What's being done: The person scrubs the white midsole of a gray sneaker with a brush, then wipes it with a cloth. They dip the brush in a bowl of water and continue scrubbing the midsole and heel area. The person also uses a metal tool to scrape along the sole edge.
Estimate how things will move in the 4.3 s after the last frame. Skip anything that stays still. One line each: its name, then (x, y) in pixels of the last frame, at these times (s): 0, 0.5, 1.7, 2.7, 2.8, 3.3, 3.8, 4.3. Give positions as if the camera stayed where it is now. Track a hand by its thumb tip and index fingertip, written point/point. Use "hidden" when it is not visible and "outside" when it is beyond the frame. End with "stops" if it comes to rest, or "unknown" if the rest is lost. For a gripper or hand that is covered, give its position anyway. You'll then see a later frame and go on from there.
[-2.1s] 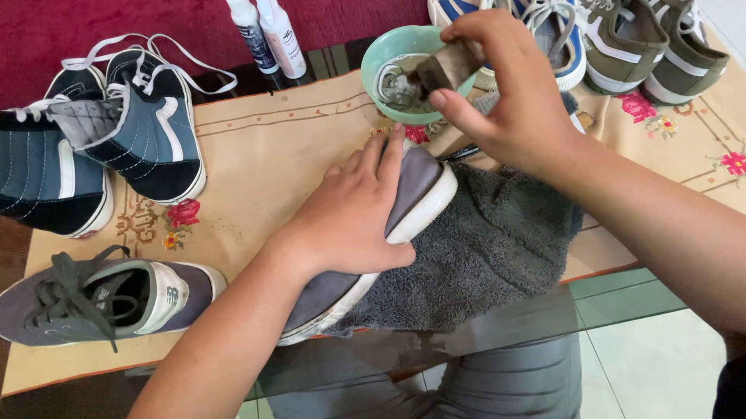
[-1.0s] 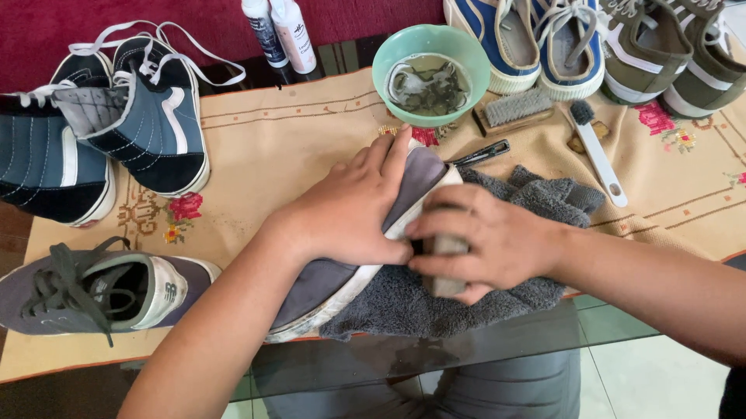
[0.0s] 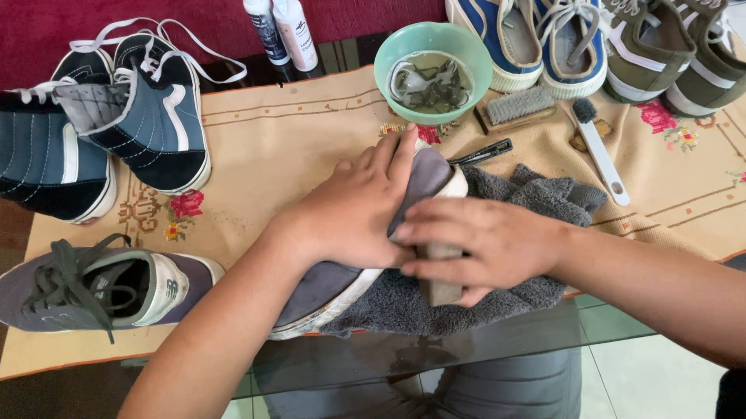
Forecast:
wooden block brush with dark bristles: (441, 267) (443, 268) (453, 199) (456, 226) (469, 170) (470, 167) (465, 188) (468, 205)
right hand: (467, 312)/(408, 265) (465, 311)/(412, 267) (453, 249)/(434, 190) (443, 266)/(433, 240) (462, 195)/(461, 155) (463, 191)/(462, 149) (459, 225)/(455, 179) (461, 234)/(452, 205)

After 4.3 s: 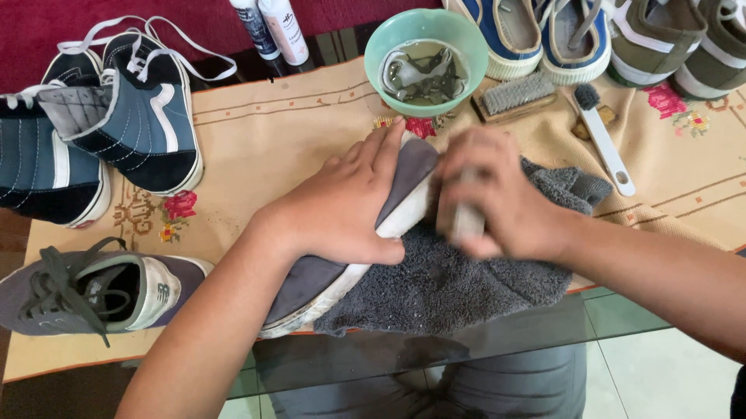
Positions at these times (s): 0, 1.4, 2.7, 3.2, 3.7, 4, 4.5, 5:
wooden block brush with dark bristles: (460, 204) (468, 196) (471, 148) (459, 226) (466, 180) (455, 184) (447, 193) (429, 278)
left hand: (401, 252)/(400, 125) (401, 252)/(400, 126) (401, 254)/(400, 128) (396, 258)/(400, 128) (403, 257)/(403, 128) (405, 262)/(407, 133) (406, 263)/(406, 132) (400, 271)/(406, 133)
right hand: (453, 233)/(445, 203) (463, 232)/(452, 191) (465, 156)/(462, 132) (460, 280)/(437, 242) (453, 220)/(442, 170) (447, 237)/(429, 167) (433, 243)/(423, 171) (425, 315)/(403, 305)

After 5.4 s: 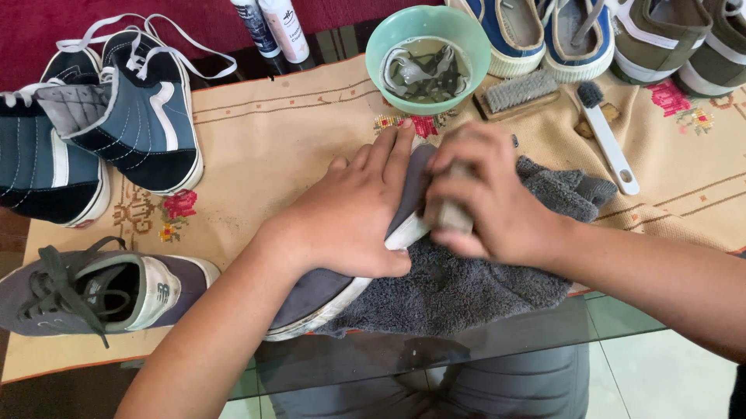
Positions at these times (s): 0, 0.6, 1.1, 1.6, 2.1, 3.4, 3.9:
wooden block brush with dark bristles: (450, 200) (454, 180) (446, 217) (435, 253) (445, 242) (432, 260) (460, 180)
right hand: (441, 241)/(433, 193) (448, 224)/(438, 181) (429, 247)/(426, 221) (430, 303)/(417, 280) (439, 297)/(427, 271) (438, 312)/(418, 294) (446, 214)/(443, 176)

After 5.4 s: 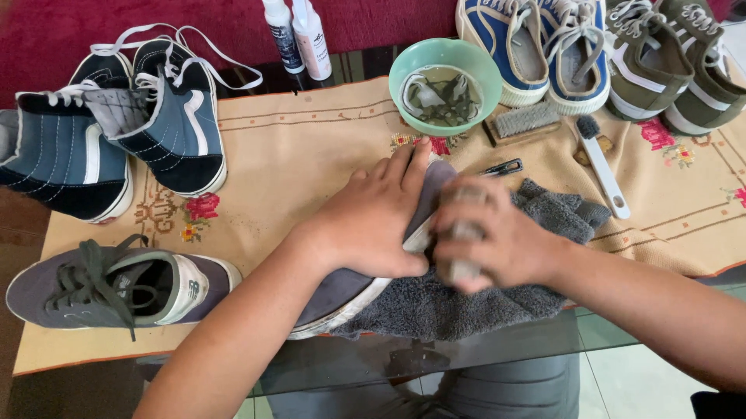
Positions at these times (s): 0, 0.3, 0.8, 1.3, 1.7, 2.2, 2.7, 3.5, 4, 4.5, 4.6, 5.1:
wooden block brush with dark bristles: (459, 237) (459, 237) (470, 224) (471, 216) (480, 184) (456, 241) (460, 237) (481, 181) (500, 172) (521, 141) (502, 162) (463, 223)
right hand: (445, 277)/(439, 250) (441, 277)/(437, 253) (454, 263)/(448, 228) (446, 249)/(446, 220) (465, 201)/(462, 174) (441, 278)/(434, 258) (446, 282)/(436, 249) (468, 196)/(468, 170) (498, 185)/(495, 154) (530, 138)/(520, 123) (507, 163)/(503, 140) (445, 261)/(446, 209)

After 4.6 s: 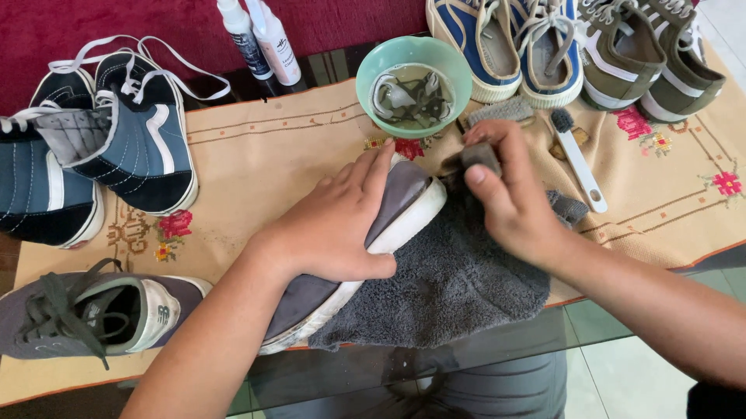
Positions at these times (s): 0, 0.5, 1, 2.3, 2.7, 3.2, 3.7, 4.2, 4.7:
gray sneaker with white midsole: (349, 251) (346, 251) (349, 252) (356, 268) stops
wooden block brush with dark bristles: (470, 165) (432, 231) (448, 182) (528, 159) (475, 208) (485, 211) (474, 197) (482, 215) (482, 207)
left hand: (393, 265)/(389, 145) (391, 262)/(386, 145) (395, 261)/(388, 146) (391, 296)/(418, 170) (400, 291)/(437, 185) (396, 284)/(429, 184) stops
right hand: (473, 167)/(471, 141) (416, 271)/(415, 217) (443, 189)/(436, 171) (566, 145)/(529, 142) (488, 209)/(469, 194) (510, 210)/(481, 193) (488, 193)/(469, 183) (506, 214)/(478, 199) (497, 201)/(474, 190)

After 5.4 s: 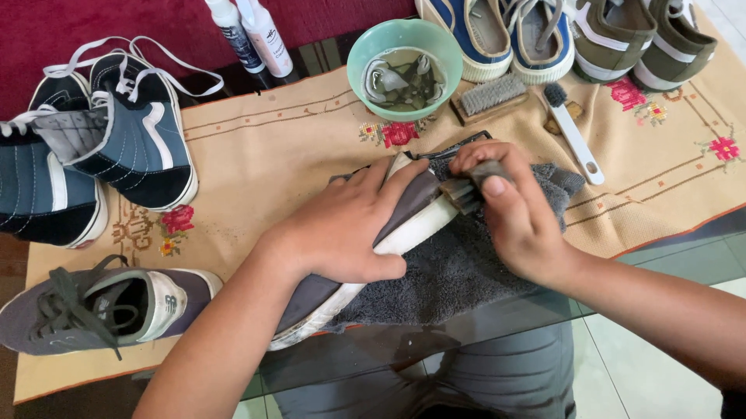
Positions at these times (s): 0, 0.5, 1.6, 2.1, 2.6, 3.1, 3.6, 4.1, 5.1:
wooden block brush with dark bristles: (473, 186) (475, 187) (466, 178) (472, 203) (479, 180) (485, 172) (483, 172) (482, 176) (478, 184)
right hand: (494, 178)/(470, 168) (489, 179)/(469, 168) (471, 178)/(466, 163) (478, 206)/(462, 188) (506, 168)/(481, 159) (520, 149)/(490, 149) (508, 152)/(477, 152) (505, 156)/(476, 156) (482, 177)/(470, 164)

